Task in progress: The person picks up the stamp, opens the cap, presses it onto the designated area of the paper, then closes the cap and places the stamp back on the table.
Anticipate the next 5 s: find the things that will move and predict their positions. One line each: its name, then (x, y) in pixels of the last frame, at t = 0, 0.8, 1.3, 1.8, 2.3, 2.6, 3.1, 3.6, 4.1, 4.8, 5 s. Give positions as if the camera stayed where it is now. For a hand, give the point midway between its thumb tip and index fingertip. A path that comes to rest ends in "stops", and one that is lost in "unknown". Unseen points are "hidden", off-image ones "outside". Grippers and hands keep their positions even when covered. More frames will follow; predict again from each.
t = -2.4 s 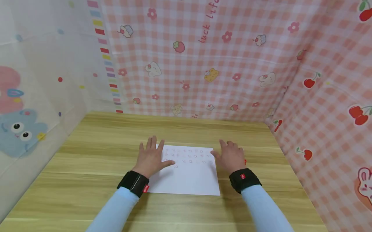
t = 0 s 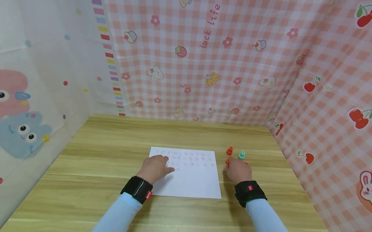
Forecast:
small red stamp: hidden (208, 164) (195, 164) (189, 165) (187, 165) (190, 159) (190, 161) (185, 166) (183, 167) stops
red stamp cap: hidden (205, 165) (192, 166) (186, 166) (184, 166) (180, 164) (173, 160) (170, 158) stops
left hand: (170, 165) (177, 166) (184, 164) (186, 166) (184, 166) (181, 165) (174, 161) (171, 160) stops
right hand: (224, 166) (204, 161) (192, 161) (187, 162) (185, 162) (188, 157) (188, 159) (185, 165) stops

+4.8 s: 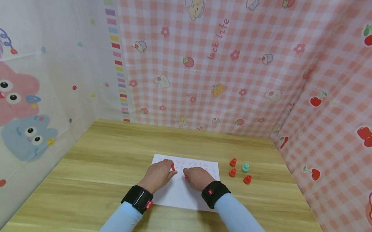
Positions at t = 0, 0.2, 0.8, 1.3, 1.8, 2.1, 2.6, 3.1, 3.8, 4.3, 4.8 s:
small red stamp: (186, 177) (186, 177) (186, 176) (187, 175) (193, 164) (192, 165) (187, 168) (188, 169) (186, 168) (186, 169) (197, 164)
red stamp cap: (173, 168) (172, 167) (173, 167) (173, 168) (176, 169) (179, 170) (181, 169) (183, 170) (182, 170) (182, 171) (193, 166)
left hand: (174, 169) (173, 169) (174, 168) (174, 169) (176, 169) (179, 172) (183, 170) (184, 171) (187, 169) (185, 169) (178, 170)
right hand: (186, 174) (186, 174) (187, 174) (187, 172) (189, 165) (189, 165) (185, 166) (184, 166) (184, 166) (183, 166) (193, 162)

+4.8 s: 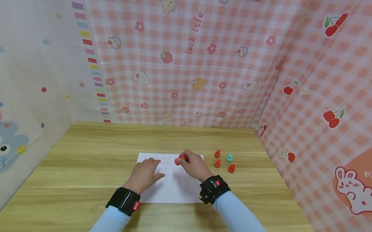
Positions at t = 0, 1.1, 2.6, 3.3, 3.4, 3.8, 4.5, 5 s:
small red stamp: (181, 159) (252, 159) (260, 173) stops
red stamp cap: (177, 162) (249, 162) (260, 175) stops
left hand: (163, 167) (151, 174) stops
right hand: (178, 157) (247, 157) (258, 165) (244, 159) (240, 159) (230, 161) (226, 167) (225, 161)

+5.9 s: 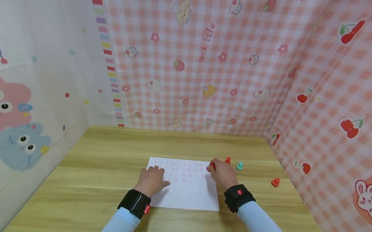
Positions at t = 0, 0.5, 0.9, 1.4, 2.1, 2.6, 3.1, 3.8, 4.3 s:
small red stamp: (211, 167) (196, 172) (188, 175) (182, 176) (181, 175) (185, 173) (193, 169) (191, 175) (189, 177)
red stamp cap: (209, 169) (194, 173) (184, 177) (177, 177) (177, 176) (173, 175) stops
left hand: (166, 177) (170, 177) (174, 176) (177, 177) (177, 178) (174, 177) stops
right hand: (208, 164) (193, 169) (185, 172) (179, 174) (179, 172) (183, 170) (190, 167) (189, 175) (189, 176)

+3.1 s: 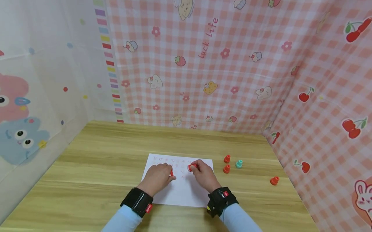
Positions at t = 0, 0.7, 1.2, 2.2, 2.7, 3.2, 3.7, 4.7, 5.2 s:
small red stamp: (193, 167) (190, 173) (188, 174) (189, 176) (188, 176) (188, 175) (188, 174) (194, 161) (192, 166)
right hand: (189, 164) (189, 172) (189, 173) (187, 173) (188, 173) (188, 174) (188, 173) (190, 163) (188, 166)

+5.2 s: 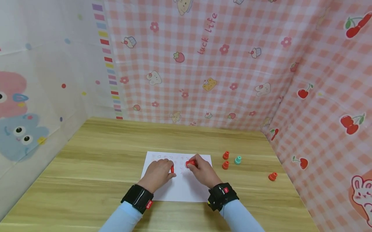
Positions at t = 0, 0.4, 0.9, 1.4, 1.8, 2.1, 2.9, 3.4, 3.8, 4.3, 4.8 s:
small red stamp: (191, 163) (185, 167) (182, 168) (180, 169) (181, 168) (183, 168) (222, 163) (246, 159) (259, 158) (269, 159) (267, 163)
red stamp cap: (172, 169) (174, 169) (176, 170) (174, 171) (176, 169) (179, 170) (218, 166) (243, 161) (256, 159) (267, 161) hidden
left hand: (173, 171) (175, 171) (177, 171) (176, 173) (177, 171) (175, 169) (165, 173) stops
right hand: (187, 162) (182, 165) (179, 166) (177, 168) (178, 166) (182, 165) (218, 161) (242, 157) (254, 156) (265, 159) (263, 163)

